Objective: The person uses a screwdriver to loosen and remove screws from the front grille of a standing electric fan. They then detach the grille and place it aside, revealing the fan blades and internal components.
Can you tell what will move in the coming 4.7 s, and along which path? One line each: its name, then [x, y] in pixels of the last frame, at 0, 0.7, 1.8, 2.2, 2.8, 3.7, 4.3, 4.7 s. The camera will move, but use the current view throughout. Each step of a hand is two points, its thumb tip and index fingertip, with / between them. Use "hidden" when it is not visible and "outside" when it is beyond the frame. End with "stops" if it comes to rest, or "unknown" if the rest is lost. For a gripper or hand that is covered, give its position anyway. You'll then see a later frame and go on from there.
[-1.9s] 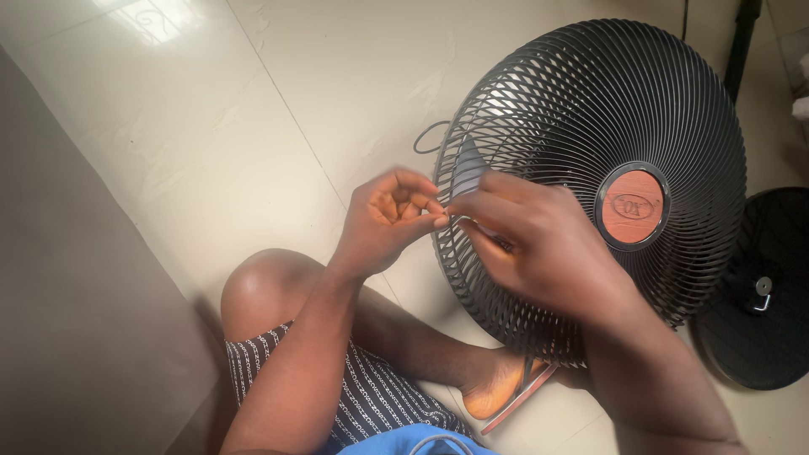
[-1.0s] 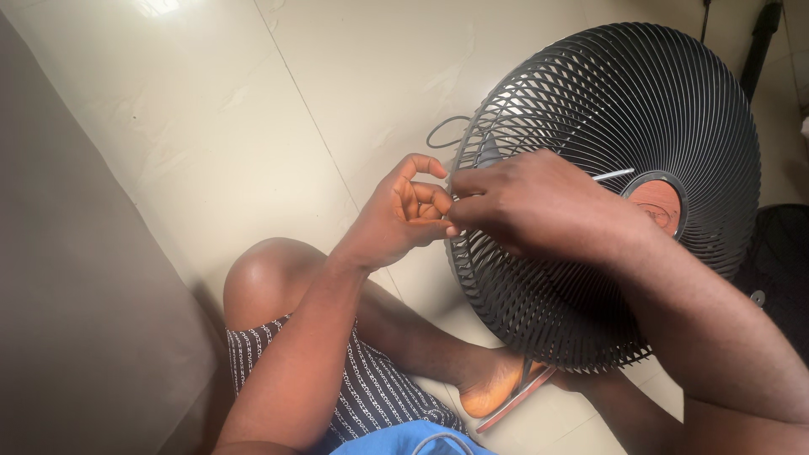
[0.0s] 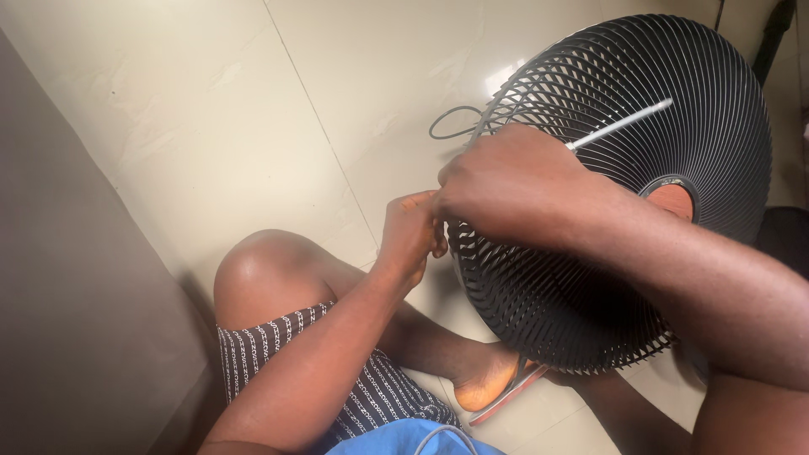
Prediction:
screwdriver with red, white and black handle: [576, 144] [533, 132] [558, 116] [596, 99] [593, 98] [573, 91] [582, 102] [583, 102]
left hand: [445, 194]/[451, 215] [443, 202]/[442, 216] [454, 195]/[460, 207] [489, 215]/[484, 188] [489, 213]/[487, 190] [491, 221]/[491, 200] stops
right hand: [466, 203]/[458, 211] [448, 236]/[452, 215] [466, 212]/[468, 191] [497, 189]/[505, 174] [502, 192]/[506, 175] [489, 188]/[501, 186] [486, 204]/[485, 189] [483, 196]/[484, 179]

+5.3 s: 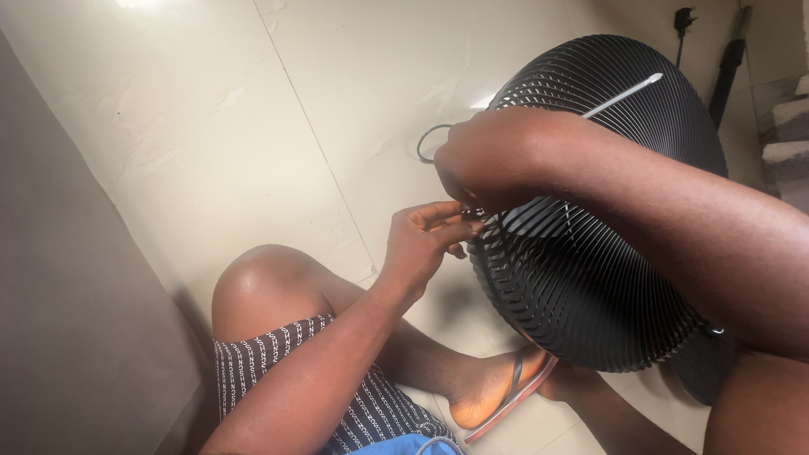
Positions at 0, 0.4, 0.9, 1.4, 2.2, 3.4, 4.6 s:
screwdriver with red, white and black handle: [588, 115] [520, 152] [590, 181] [552, 216] [552, 215] [543, 208] [547, 190]
left hand: [473, 228]/[477, 208] [459, 210]/[468, 208] [462, 203]/[468, 208] [461, 214]/[459, 208] [460, 210]/[458, 205] [458, 207]/[459, 205] [455, 216]/[455, 202]
right hand: [484, 198]/[495, 196] [529, 191]/[492, 140] [585, 176]/[631, 136] [540, 223]/[584, 194] [541, 221]/[584, 197] [537, 215]/[575, 185] [553, 214]/[587, 149]

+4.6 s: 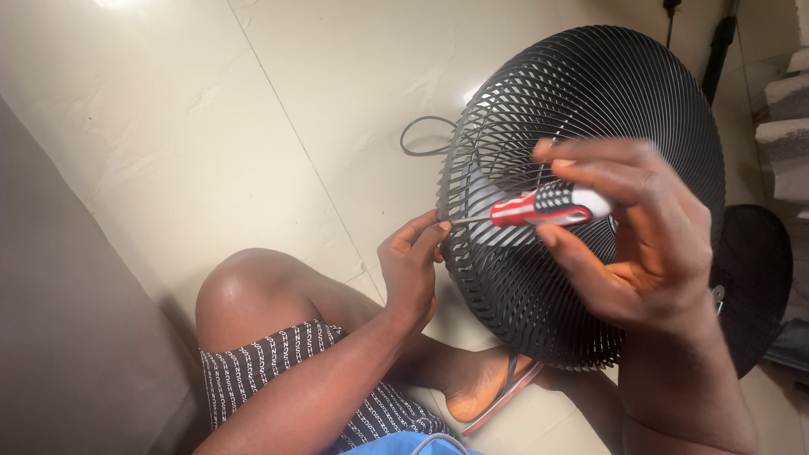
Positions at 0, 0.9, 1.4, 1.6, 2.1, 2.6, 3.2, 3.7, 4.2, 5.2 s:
black fan head with wire grille: [583, 197] [588, 198] [594, 198] [593, 205] [589, 205] [598, 216] [601, 220] [598, 215] [595, 218] [600, 221]
screwdriver with red, white and black handle: [531, 209] [526, 230] [530, 229] [521, 232] [508, 234] [504, 248] [518, 244] [501, 236] [511, 240] [506, 248]
right hand: [538, 232]/[568, 167] [510, 251]/[536, 199] [522, 258]/[549, 212] [517, 269]/[537, 220] [545, 281]/[573, 242] [533, 290]/[533, 244] [541, 293]/[537, 232] [540, 280]/[539, 240] [534, 283]/[539, 224] [525, 291]/[542, 243]

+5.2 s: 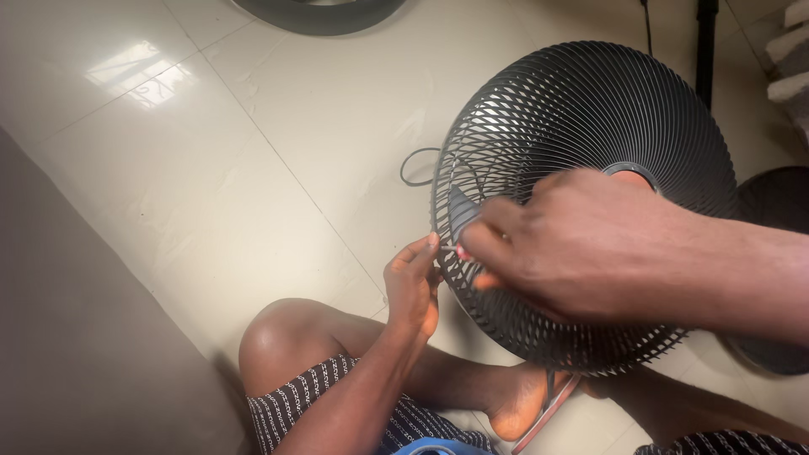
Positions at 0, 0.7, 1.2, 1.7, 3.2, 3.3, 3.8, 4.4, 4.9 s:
screwdriver with red, white and black handle: [463, 252] [474, 251] [472, 259] [470, 267] [468, 263] [470, 264] hidden hidden hidden
left hand: [433, 237]/[441, 240] [432, 234]/[439, 239] [473, 269]/[456, 236] [471, 273]/[455, 240] [465, 275]/[455, 244] stops
right hand: [487, 285]/[496, 240] [481, 282]/[514, 238] [538, 282]/[505, 256] [529, 280]/[495, 250] [478, 290]/[492, 243] [496, 285]/[489, 241] [499, 273]/[488, 249] [496, 288]/[478, 250] [515, 293]/[488, 265]

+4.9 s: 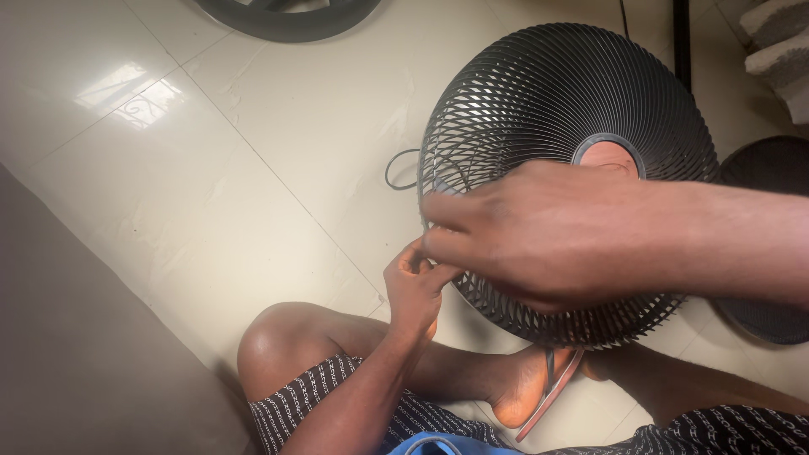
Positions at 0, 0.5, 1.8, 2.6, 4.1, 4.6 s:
screwdriver with red, white and black handle: hidden hidden [451, 249] hidden [455, 245] [452, 233]
right hand: [488, 271]/[459, 246] [472, 257]/[464, 239] [456, 272]/[470, 224] [476, 265]/[436, 252] [459, 268]/[483, 226] [512, 263]/[457, 247]

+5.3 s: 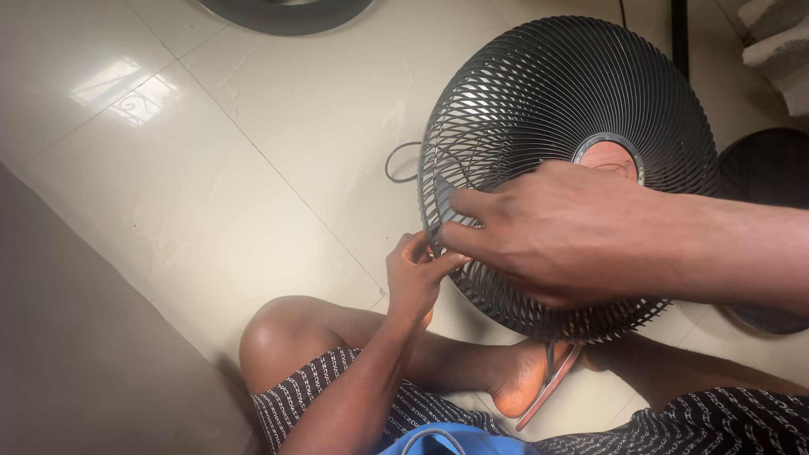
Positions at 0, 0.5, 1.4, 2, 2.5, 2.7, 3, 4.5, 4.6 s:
screwdriver with red, white and black handle: hidden hidden [465, 233] [460, 242] [459, 240] [452, 243] hidden [474, 229] [471, 234]
right hand: [490, 257]/[476, 231] [490, 261]/[480, 235] [498, 255]/[484, 237] [472, 259]/[487, 223] [472, 264]/[487, 223] [469, 263]/[470, 226] [460, 270]/[466, 234] [503, 250]/[483, 232] [497, 253]/[482, 237]

